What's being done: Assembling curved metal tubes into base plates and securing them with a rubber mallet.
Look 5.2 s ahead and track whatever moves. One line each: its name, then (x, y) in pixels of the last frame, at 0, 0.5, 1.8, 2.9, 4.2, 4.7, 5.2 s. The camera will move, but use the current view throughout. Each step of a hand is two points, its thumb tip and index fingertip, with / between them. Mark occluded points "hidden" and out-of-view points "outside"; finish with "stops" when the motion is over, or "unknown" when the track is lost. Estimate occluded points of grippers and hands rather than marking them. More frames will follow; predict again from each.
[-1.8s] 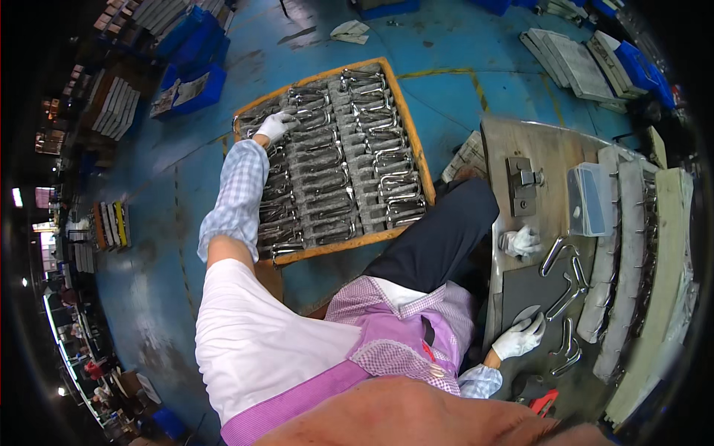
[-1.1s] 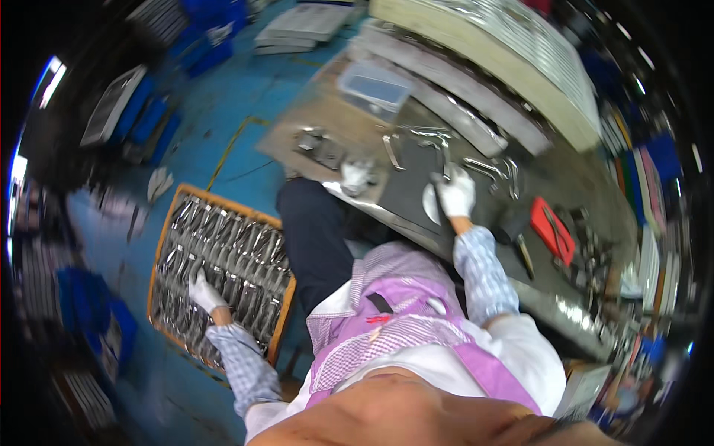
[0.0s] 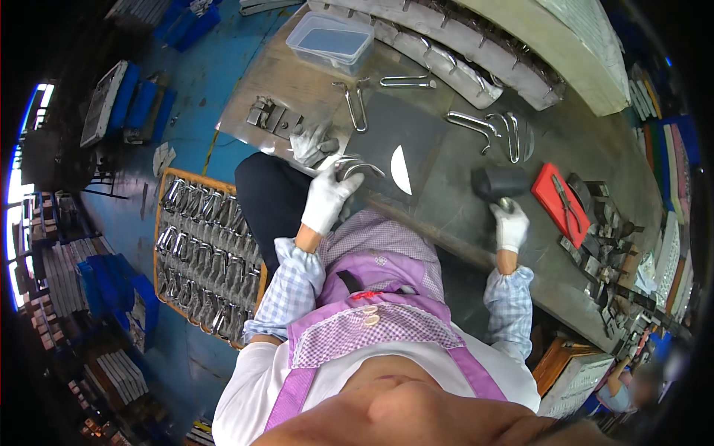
black rubber mallet: (501, 187) (460, 208) (489, 195) (486, 180) (505, 186) stops
half-moon metal plate: (400, 169) (400, 169) (394, 182) (418, 187) (412, 163) (404, 156) (393, 164)
curved metal tube: (358, 167) (363, 174) (370, 202) (384, 185) (290, 232) (187, 269) hidden
left hand: (354, 174)/(347, 168) (362, 180)/(366, 179) (373, 184)/(376, 191) (382, 196)/(367, 194) (286, 220)/(294, 223) (186, 272)/(186, 268) (191, 265)/(186, 259)
right hand: (492, 206)/(501, 201) (457, 213)/(460, 201) (393, 199)/(398, 172) (493, 207)/(503, 201) (411, 167)/(419, 150) (412, 160)/(417, 146) (431, 157)/(427, 145)

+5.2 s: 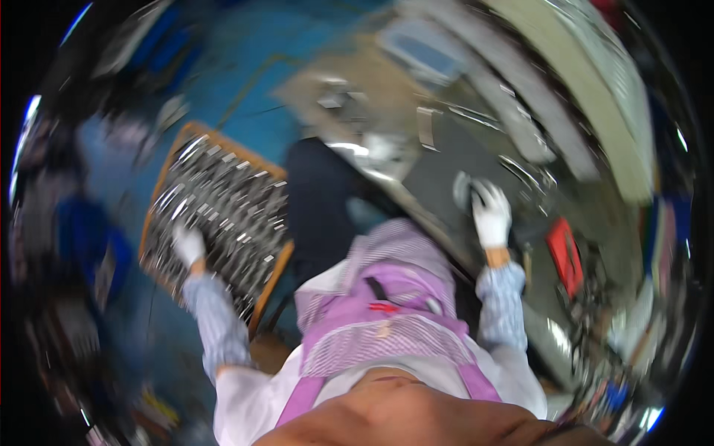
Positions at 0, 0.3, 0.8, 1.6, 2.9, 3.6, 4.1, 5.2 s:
black rubber mallet: (529, 234) (529, 234) (529, 234) (554, 217) (548, 239) (540, 235) (509, 212) (531, 234)
half-moon metal plate: (461, 191) (476, 195) (476, 195) (476, 195) (454, 224) (492, 222) (492, 222) (459, 229)
curved metal tube: (519, 174) (522, 171) (486, 233) (445, 198) (412, 235) (444, 200) (440, 194) (422, 239)
left hand: (196, 223)/(192, 216) (327, 184)/(338, 172) (475, 219)/(487, 210) (435, 211)/(419, 208) (418, 225)/(421, 220) (440, 202)/(433, 187) (435, 199)/(416, 203) (427, 229)/(434, 217)
right hand: (490, 195)/(491, 183) (532, 190)/(534, 179) (520, 233)/(523, 215) (494, 228)/(503, 217) (439, 236)/(444, 205) (532, 255)/(546, 249) (480, 236)/(485, 225) (447, 240)/(456, 210)

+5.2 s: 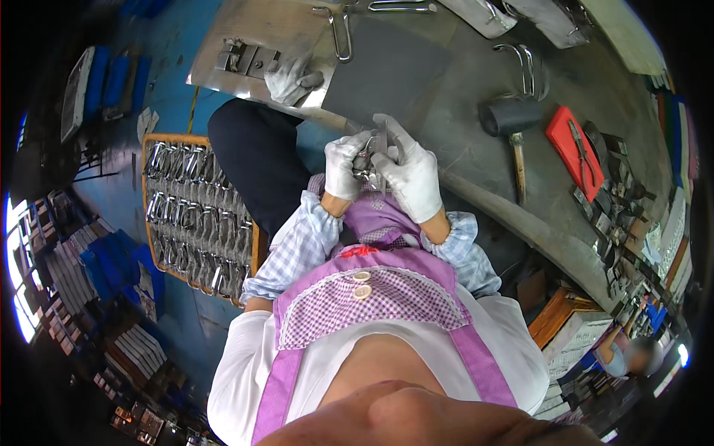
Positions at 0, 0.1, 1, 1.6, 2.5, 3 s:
black rubber mallet: (512, 124) (512, 124) (512, 124) (512, 124) (510, 121) (443, 103)
half-moon metal plate: (380, 143) (380, 144) (419, 100) (417, 100) (414, 100) hidden
curved metal tube: (365, 164) (366, 166) (188, 236) hidden hidden hidden
curved metal tube: (340, 35) (340, 35) (340, 35) (340, 35) (379, 118) (376, 100)
left hand: (368, 150)/(372, 134) (370, 154)/(374, 136) (178, 233)/(177, 238) (191, 227)/(187, 226) (375, 127)/(365, 113) (368, 115)/(370, 107)
right hand: (380, 158)/(380, 119) (378, 160)/(377, 123) (425, 101)/(423, 82) (358, 54)/(359, 33) (505, 151)/(526, 144) (431, 125)/(444, 109)

